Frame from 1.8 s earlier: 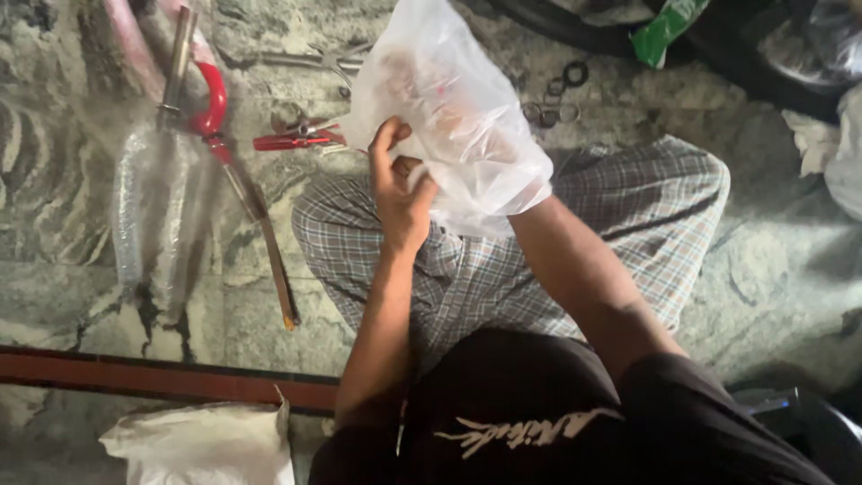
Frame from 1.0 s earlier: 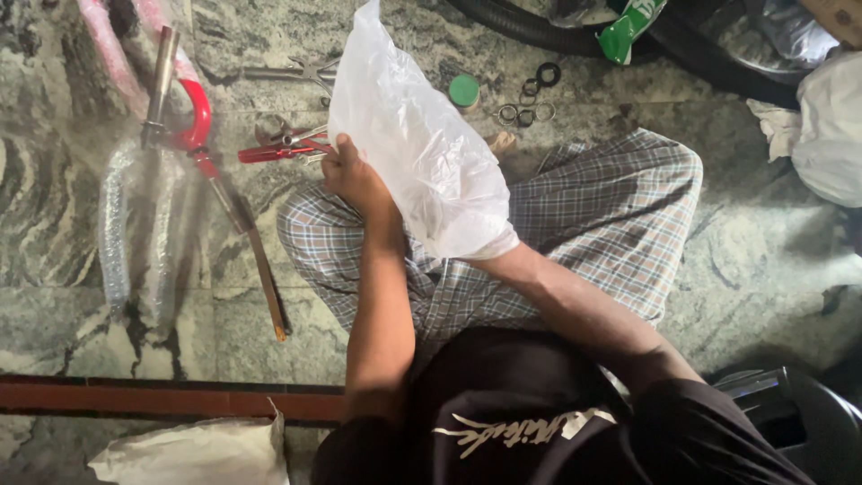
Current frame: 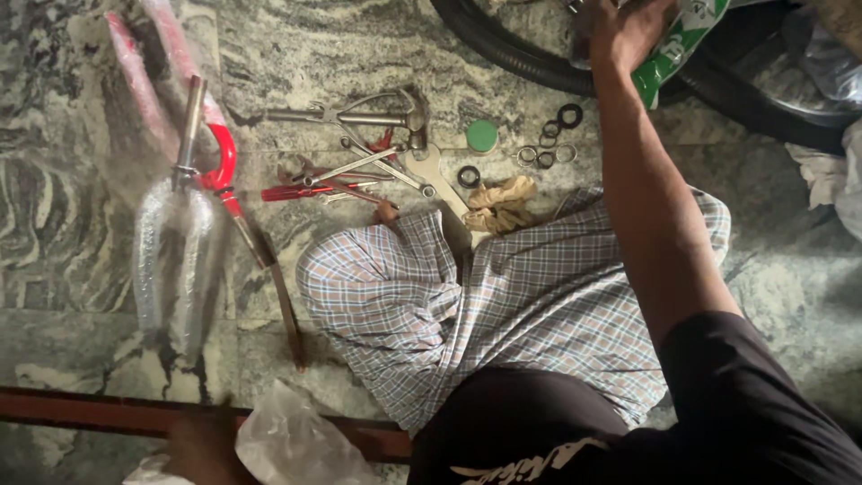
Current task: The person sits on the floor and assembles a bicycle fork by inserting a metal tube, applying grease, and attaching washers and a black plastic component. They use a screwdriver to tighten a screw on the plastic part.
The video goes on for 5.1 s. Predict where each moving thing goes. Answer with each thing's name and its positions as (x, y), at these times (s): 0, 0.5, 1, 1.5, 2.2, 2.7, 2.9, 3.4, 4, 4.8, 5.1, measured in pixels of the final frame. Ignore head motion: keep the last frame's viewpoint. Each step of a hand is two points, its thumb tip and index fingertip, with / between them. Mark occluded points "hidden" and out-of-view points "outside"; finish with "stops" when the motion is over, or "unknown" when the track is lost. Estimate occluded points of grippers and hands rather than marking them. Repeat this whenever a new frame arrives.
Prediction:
long clear plastic sleeve: (583, 30) (543, 59) (447, 143) (457, 176) (425, 127) (403, 115) (398, 108) (413, 103) (385, 108) (408, 107) (404, 112)
black mudguard with metal bracket: hidden (543, 54) (435, 131) (454, 125) (402, 113) (388, 106) (385, 102) (388, 96) (372, 104) (382, 104) (385, 105)
left hand: (211, 394)/(189, 415) (482, 149)/(444, 88) (430, 122)/(428, 106) (436, 110)/(418, 101) (414, 124)/(393, 119) (484, 174)/(479, 145) (489, 163)/(489, 149) (467, 140)/(460, 142) (460, 150)/(463, 140) (438, 145)/(434, 140) (467, 152)/(464, 145)
right hand: outside (556, 142)/(568, 126) (535, 186)/(547, 153) (563, 197)/(528, 170) (506, 166)/(499, 158) (520, 152)/(501, 151) (526, 151)/(504, 153) (548, 155)/(539, 167) (467, 175)/(476, 167) (524, 145)/(528, 153) (512, 172)/(525, 140)

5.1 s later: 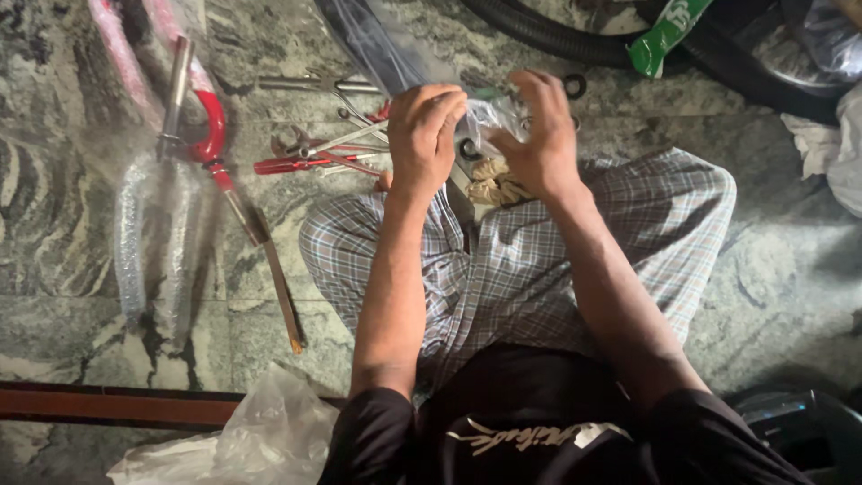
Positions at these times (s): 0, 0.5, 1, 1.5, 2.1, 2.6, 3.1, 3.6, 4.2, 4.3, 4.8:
long clear plastic sleeve: (397, 61) (409, 66) (399, 70) (402, 75) (393, 73) (467, 68) (465, 92) (485, 96) (170, 36) (164, 55) (403, 114)
black mudguard with metal bracket: (377, 51) (387, 56) (381, 64) (382, 69) (378, 67) (435, 62) (445, 82) (464, 90) (579, 57) (640, 51) (554, 61)
black mudguard with red reflector: hidden hidden hidden hidden hidden hidden hidden hidden (543, 71) (610, 65) (527, 64)
left hand: (461, 107)/(458, 98) (462, 110)/(460, 104) (460, 108)/(457, 107) (468, 113)/(463, 112) (464, 115)/(457, 115) (404, 86)/(410, 84) (442, 106)/(439, 85) (296, 24)/(316, 16) (59, 93)/(66, 74) (86, 88)/(95, 63) (417, 151)/(396, 115)
right hand: (505, 132)/(520, 97) (520, 125)/(504, 126) (478, 136)/(464, 128) (479, 126)/(474, 118) (458, 147)/(452, 131) (499, 112)/(496, 90) (517, 165)/(504, 117) (607, 169)/(590, 119) (677, 157)/(659, 109) (686, 145)/(669, 95) (622, 158)/(611, 106)

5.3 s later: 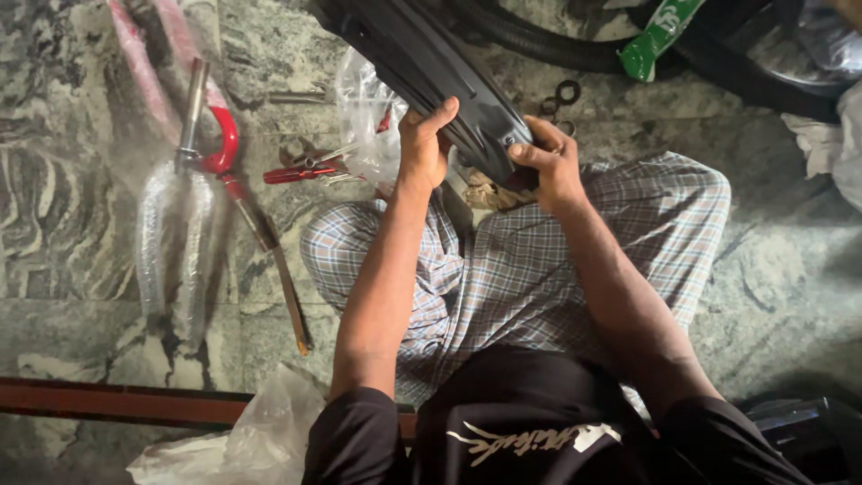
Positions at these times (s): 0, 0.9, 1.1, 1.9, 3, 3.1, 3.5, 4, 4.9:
long clear plastic sleeve: (370, 121) (389, 103) (393, 112) (435, 111) (376, 78) (364, 71) (354, 83) (647, 125) hidden
black mudguard with metal bracket: (428, 78) (470, 42) (468, 38) (432, 36) stops
black mudguard with red reflector: (411, 84) (461, 47) (461, 43) (465, 57) stops
left hand: (453, 103)/(449, 85) (416, 145)/(375, 107) (413, 151)/(391, 121) (460, 108)/(442, 104) (377, 92)/(365, 82) (368, 94)/(353, 89) (396, 74)/(391, 68) (547, 167)/(538, 151) (525, 151)/(511, 143)
right hand: (515, 151)/(514, 119) (479, 91)/(502, 16) (489, 80)/(502, 13) (468, 118)/(462, 93) (418, 60)/(404, 60) (405, 50)/(401, 48) (383, 121)/(369, 47) (801, 117)/(781, 98) (721, 313)/(728, 316)

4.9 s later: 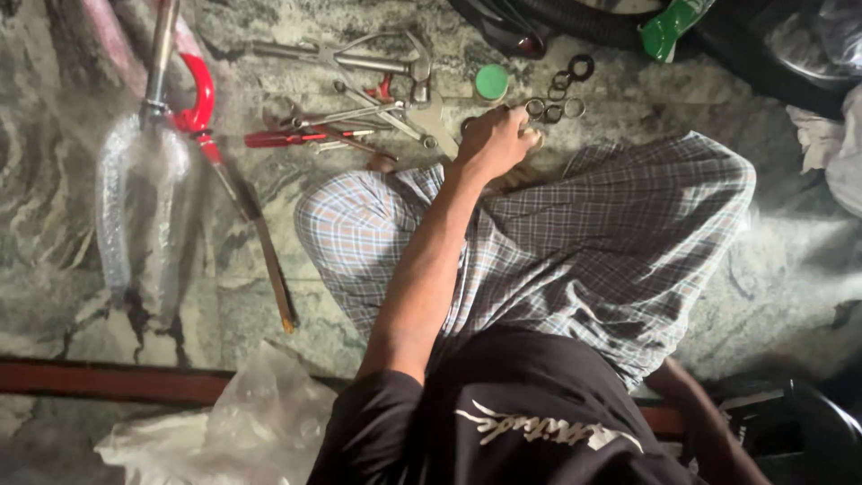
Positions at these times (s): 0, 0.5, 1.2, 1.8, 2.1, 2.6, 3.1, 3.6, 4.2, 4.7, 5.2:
black mudguard with metal bracket: (496, 22) (496, 22) (464, 8) (448, 16) (471, 2) (521, 10) (339, 42) (238, 46) (245, 17) (320, 22) (370, 26)
red-handled screwdriver: (299, 136) (299, 136) (299, 136) (299, 136) (299, 136) (299, 136) (299, 136) (299, 136) (270, 176) (299, 119) (508, 169)
left hand: (536, 134)/(521, 123) (525, 117)/(512, 105) (479, 71)/(470, 70) (465, 51)/(464, 51) (503, 72)/(491, 69) (418, 62)/(418, 46) (321, 77)/(321, 65) (257, 85)/(247, 75) (305, 69)/(282, 59) (350, 73)/(326, 62) (440, 81)/(430, 68)
right hand: (699, 305)/(705, 308) (713, 274)/(724, 279) (496, 57)/(505, 24) (501, 19)/(506, 15) (531, 9)/outside (576, 16)/outside (443, 59)/(432, 66) (327, 157)/(321, 138) (302, 159)/(296, 140) (370, 159)/(360, 143) (504, 185)/(493, 147)

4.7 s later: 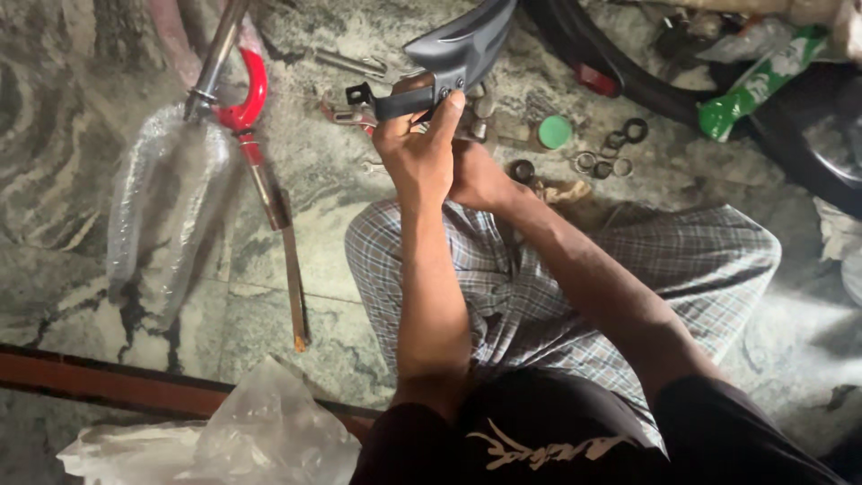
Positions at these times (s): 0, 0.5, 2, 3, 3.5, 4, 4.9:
black mudguard with metal bracket: (465, 47) (479, 52) (458, 46) (474, 56) (474, 56) (474, 56) (475, 9)
red-handled screwdriver: (372, 131) (579, 211) (541, 201) (612, 204) (586, 232) (637, 232) (649, 214)
crumpled beige rag: (563, 194) (563, 194) (563, 194) (563, 194) (576, 192) (529, 190) (529, 190)
left hand: (458, 97)/(435, 82) (536, 118)/(534, 104) (540, 125)/(548, 125) (595, 172)/(564, 173) (582, 187)/(580, 183) (469, 129)/(455, 105) (498, 57)/(494, 40)
right hand: (436, 180)/(429, 163) (573, 226)/(574, 189) (545, 244)/(541, 237) (634, 227)/(644, 200) (600, 256)/(608, 226) (673, 240)/(662, 237) (667, 284)/(685, 245)

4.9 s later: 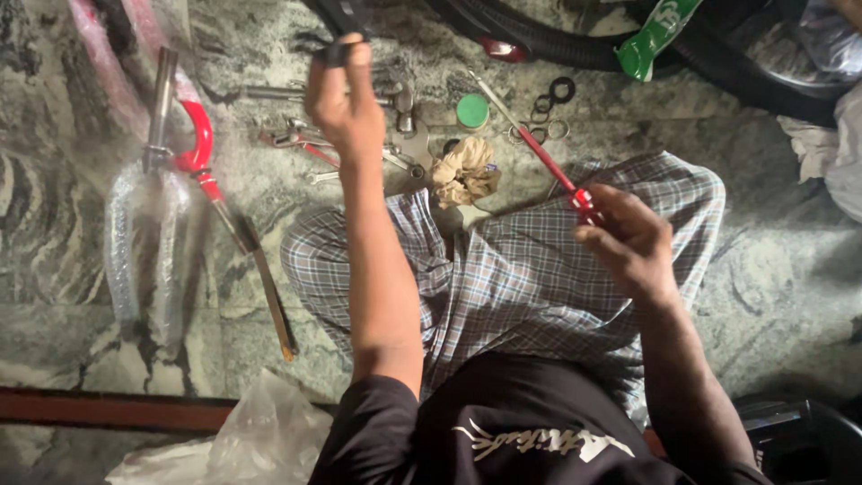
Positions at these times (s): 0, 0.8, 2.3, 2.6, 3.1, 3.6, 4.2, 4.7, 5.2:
black mudguard with metal bracket: (337, 19) (323, 89) (341, 99) (334, 98) (333, 98) (321, 103) (313, 106) (323, 62) (325, 72)
red-handled screwdriver: (552, 167) (415, 199) (405, 202) (398, 193) (399, 188) (385, 197) (355, 98) (349, 38) (430, 179)
left hand: (361, 56)/(359, 41) (268, 107)/(302, 115) (291, 108)/(314, 121) (283, 111)/(312, 124) (288, 110)/(315, 122) (251, 124)/(284, 138) (248, 118)/(260, 117) (355, 94)/(334, 71) (331, 108)/(316, 104)
right hand: (579, 231)/(590, 190) (446, 260)/(453, 214) (429, 256)/(431, 213) (421, 237)/(426, 203) (426, 232)/(426, 195) (424, 231)/(417, 199) (362, 162)/(365, 110) (323, 63)/(327, 42) (463, 237)/(470, 190)

